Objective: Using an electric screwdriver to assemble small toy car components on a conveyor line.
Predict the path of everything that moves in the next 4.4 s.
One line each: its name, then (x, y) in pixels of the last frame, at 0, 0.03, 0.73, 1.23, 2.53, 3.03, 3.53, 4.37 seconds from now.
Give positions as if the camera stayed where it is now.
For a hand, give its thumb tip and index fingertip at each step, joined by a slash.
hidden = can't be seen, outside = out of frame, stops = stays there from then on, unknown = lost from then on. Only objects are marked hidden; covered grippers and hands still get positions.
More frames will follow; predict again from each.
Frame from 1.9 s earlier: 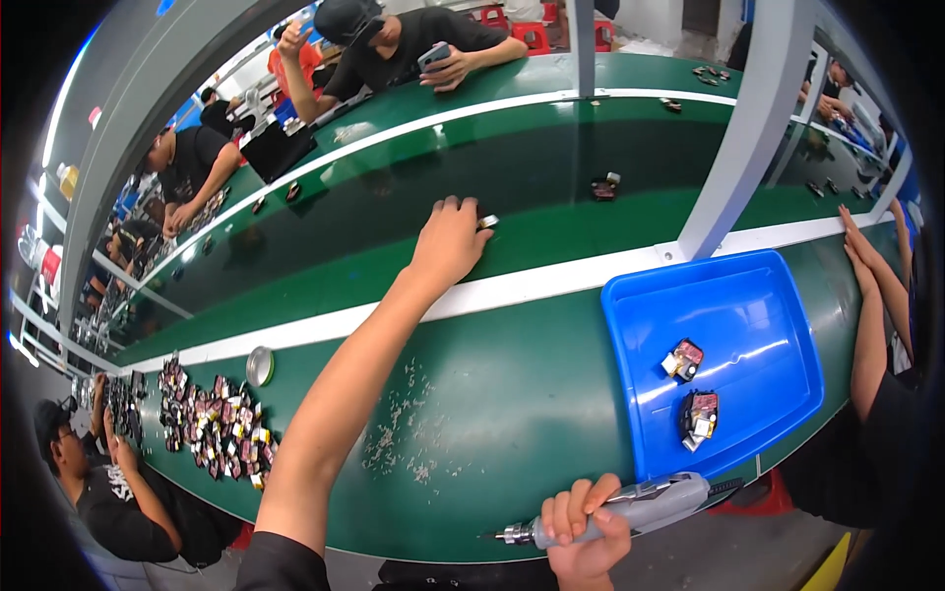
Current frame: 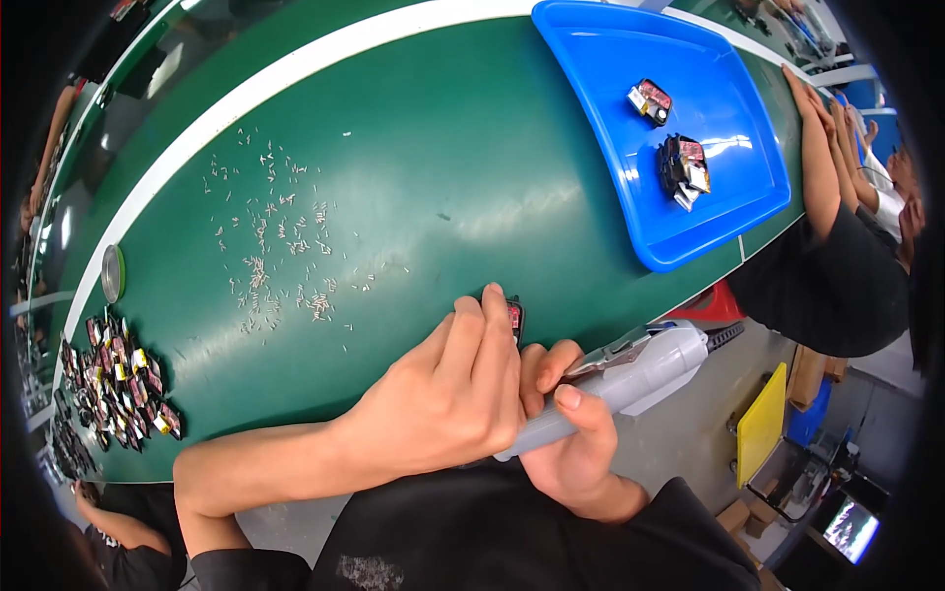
grey electric screwdriver: (605, 384) (605, 385) (694, 318) (658, 304) (592, 309) (596, 313) (572, 333) (524, 392)
left hand: (460, 365)/(485, 313) (461, 365)/(484, 315) (459, 367)/(474, 331) (458, 385)/(477, 339) (151, 338)/(132, 313) (216, 232)/(213, 219) (299, 378)/(291, 379) (331, 433)/(365, 430)
right hand: (568, 394)/(549, 385) (571, 394)/(552, 386) (771, 303)/(742, 292) (723, 292)/(702, 302) (601, 294)/(594, 288) (606, 299)/(595, 296) (611, 309)/(605, 302) (613, 385)/(605, 345)

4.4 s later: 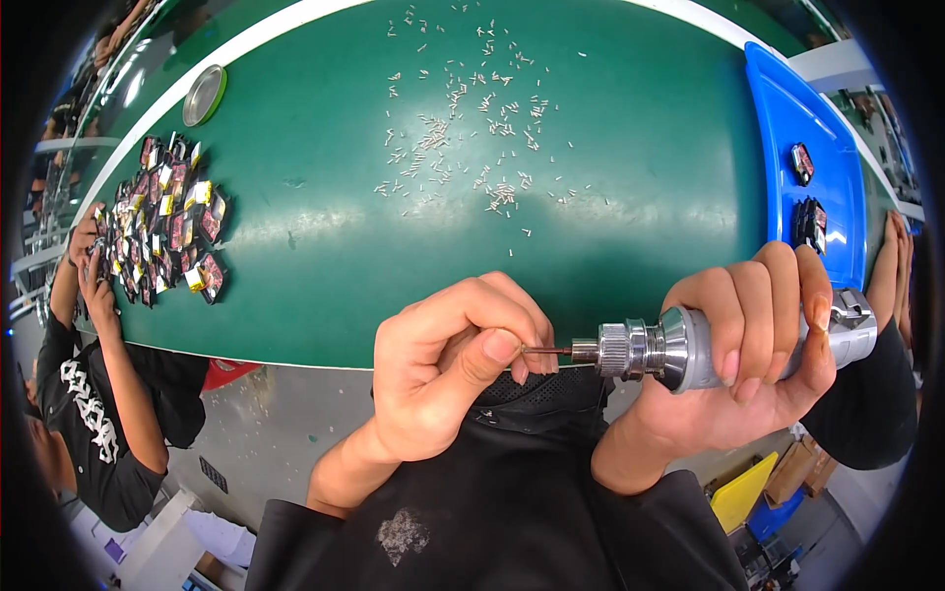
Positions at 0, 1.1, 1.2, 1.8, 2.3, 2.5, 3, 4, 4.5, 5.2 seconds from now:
grey electric screwdriver: (746, 340) (755, 339) (755, 337) (761, 306) (763, 307) (758, 308) (761, 301) (748, 354) (733, 375) (734, 372)
black and pink toy car component: hidden hidden hidden hidden outside outside outside (720, 243) (710, 271) (713, 291)
left hand: (510, 338)/(536, 347) (570, 340)/(561, 342) (572, 340)/(563, 341) (424, 22)/(435, 7) outside outside outside (643, 270)/(684, 215) (652, 279)/(679, 248) (625, 330)/(661, 290)
right hand: (829, 342)/(819, 315) (823, 340)/(816, 314) (824, 338)/(816, 312) (779, 293)/(768, 286) (765, 304)/(748, 293) (757, 302)/(743, 294) (750, 289)/(735, 286) (743, 342)/(730, 339) (708, 378)/(695, 370) (714, 370)/(688, 361)

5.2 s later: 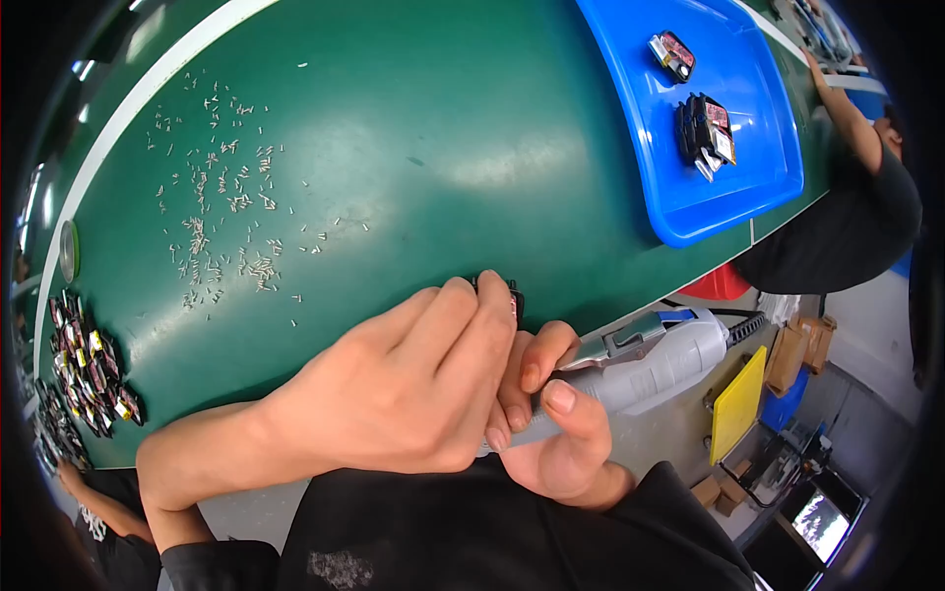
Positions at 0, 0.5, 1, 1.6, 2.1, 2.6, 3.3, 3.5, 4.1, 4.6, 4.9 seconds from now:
grey electric screwdriver: (605, 378) (744, 356) (707, 314) (684, 331) (666, 324) (610, 307) (606, 303) (600, 362) (543, 428) (626, 363) (620, 289)
black and pink toy car component: (509, 304) (506, 326) (499, 315) (481, 321) (63, 400) hidden hidden hidden hidden hidden hidden
left hand: (453, 353)/(473, 301) (439, 347)/(470, 307) (442, 352)/(463, 312) (442, 376)/(449, 332) (101, 371)/(79, 350) (159, 227)/(147, 201) (240, 334)/(240, 341) (289, 403)/(319, 405) (317, 434)/(349, 443) (371, 395)/(374, 392) (207, 166)/(180, 111)
right hand: (568, 387)/(535, 377) (829, 363)/(788, 344) (809, 294)/(765, 294) (707, 376)/(687, 341) (720, 328)/(700, 300) (634, 287)/(617, 288) (631, 280)/(606, 286) (706, 331)/(681, 312) (666, 454)/(659, 404) (722, 321)/(691, 320) (636, 264)/(617, 268)

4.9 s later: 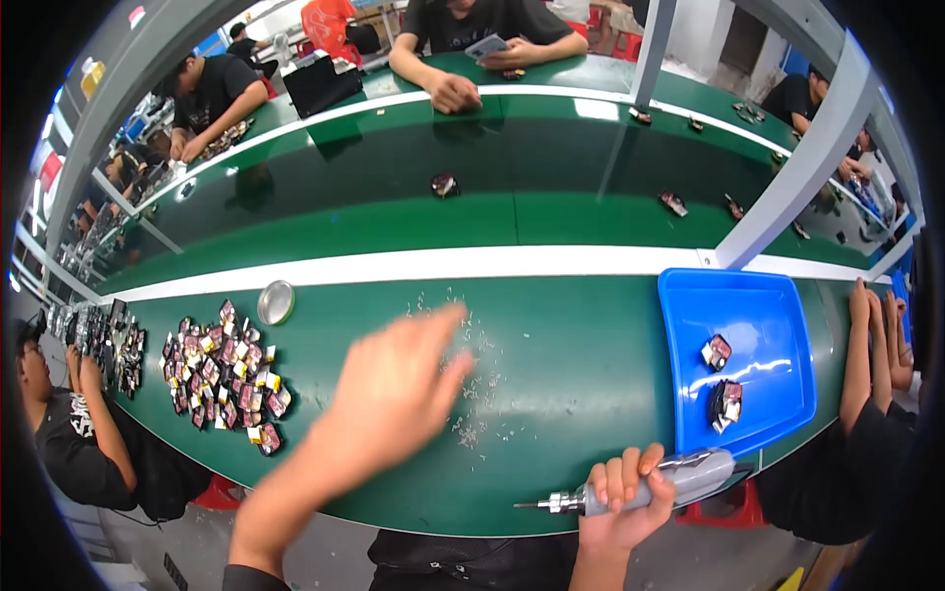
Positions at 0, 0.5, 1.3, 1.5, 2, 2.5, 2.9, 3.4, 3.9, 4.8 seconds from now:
grey electric screwdriver: (653, 486) (646, 475) (644, 540) (634, 532) (656, 525) (703, 502) (693, 496) (685, 494) (679, 492) (644, 491)
black and pink toy car component: (443, 185) (401, 179) (622, 482) (603, 477) (592, 487) (595, 488) (595, 490) (573, 488) (225, 391) hidden
left hand: (460, 358)/(454, 314) (388, 189)/(397, 173) (568, 504)/(597, 479) (566, 504)/(584, 480) (546, 519)/(571, 487) (537, 518)/(563, 490) (535, 519)/(563, 495) (537, 520)/(556, 494) (256, 391)/(246, 361) (385, 370)/(384, 367)
right hand: (663, 473)/(653, 476) (611, 470)/(598, 478) (617, 542)/(608, 540) (615, 532)/(606, 532) (648, 534)/(632, 533) (740, 496)/(720, 496) (727, 485)/(709, 490) (686, 506)/(685, 504) (699, 480)/(698, 477) (670, 475)/(658, 474)

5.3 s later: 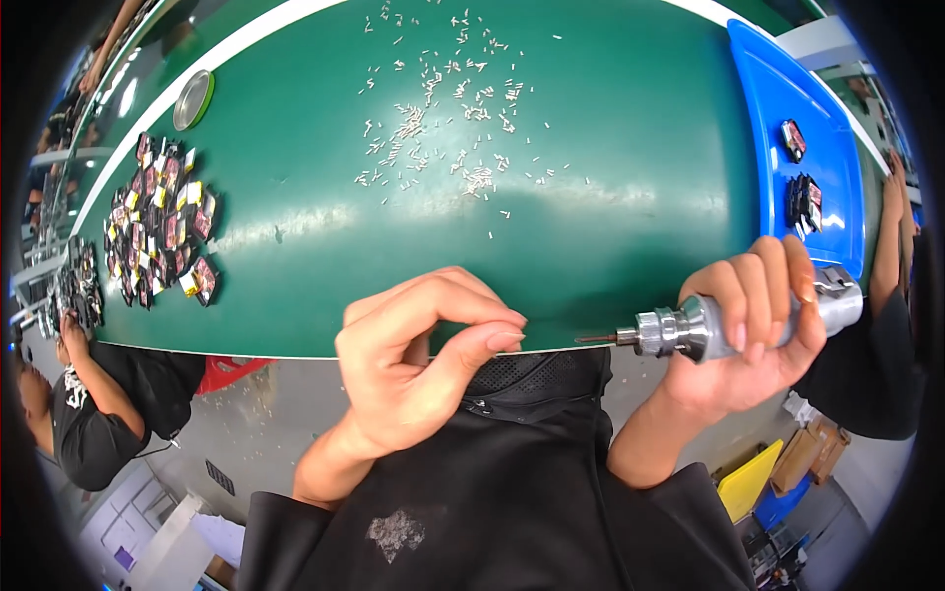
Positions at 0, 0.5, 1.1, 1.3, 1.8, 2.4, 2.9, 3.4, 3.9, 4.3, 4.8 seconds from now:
grey electric screwdriver: (756, 318) (739, 325) (751, 340) (753, 345) (746, 320) (746, 295) (735, 286) (748, 348) (698, 363) (742, 359) (872, 361)
black and pink toy car component: outside outside outside outside outside outside outside (539, 265) (557, 283) (619, 303) (540, 294)
left hand: (504, 318)/(502, 324) (516, 320)/(521, 353) (543, 329)/(538, 357) (547, 329)/(538, 341) (556, 310)/(557, 295) outside outside (609, 283)/(668, 253) (619, 292)/(638, 268) (632, 309)/(671, 275) (594, 313)/(658, 277)
right hand: (819, 299)/(807, 293) (826, 318)/(813, 295) (829, 340)/(819, 321) (830, 348)/(820, 327) (818, 305)/(810, 293) (762, 281)/(751, 277) (714, 268)/(697, 268) (730, 344)/(716, 346) (667, 348)/(653, 343) (728, 354)/(710, 347) (853, 345)/(842, 328)

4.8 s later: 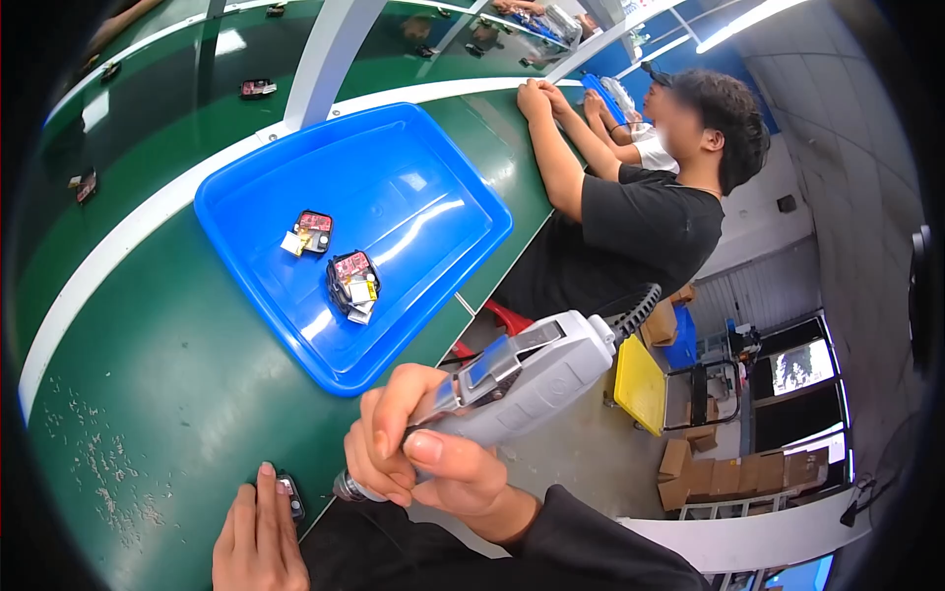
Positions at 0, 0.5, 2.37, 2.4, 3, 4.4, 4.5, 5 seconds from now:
grey electric screwdriver: (480, 402) (406, 408) (311, 453) (314, 455) (300, 476) (343, 431) (327, 436) (322, 444)
left hand: (276, 535)/(278, 487) (291, 514)/(278, 485) (279, 514)/(273, 485) (280, 514)/(273, 485) (275, 523)/(269, 483) (55, 441)/(47, 419) unknown
right hand: (417, 439)/(391, 437) (409, 402)/(373, 409) (312, 419)/(291, 423) (315, 421)/(295, 424) (280, 476)/(295, 471) (327, 447)/(322, 453) (302, 462)/(297, 472) (286, 467)/(287, 479)

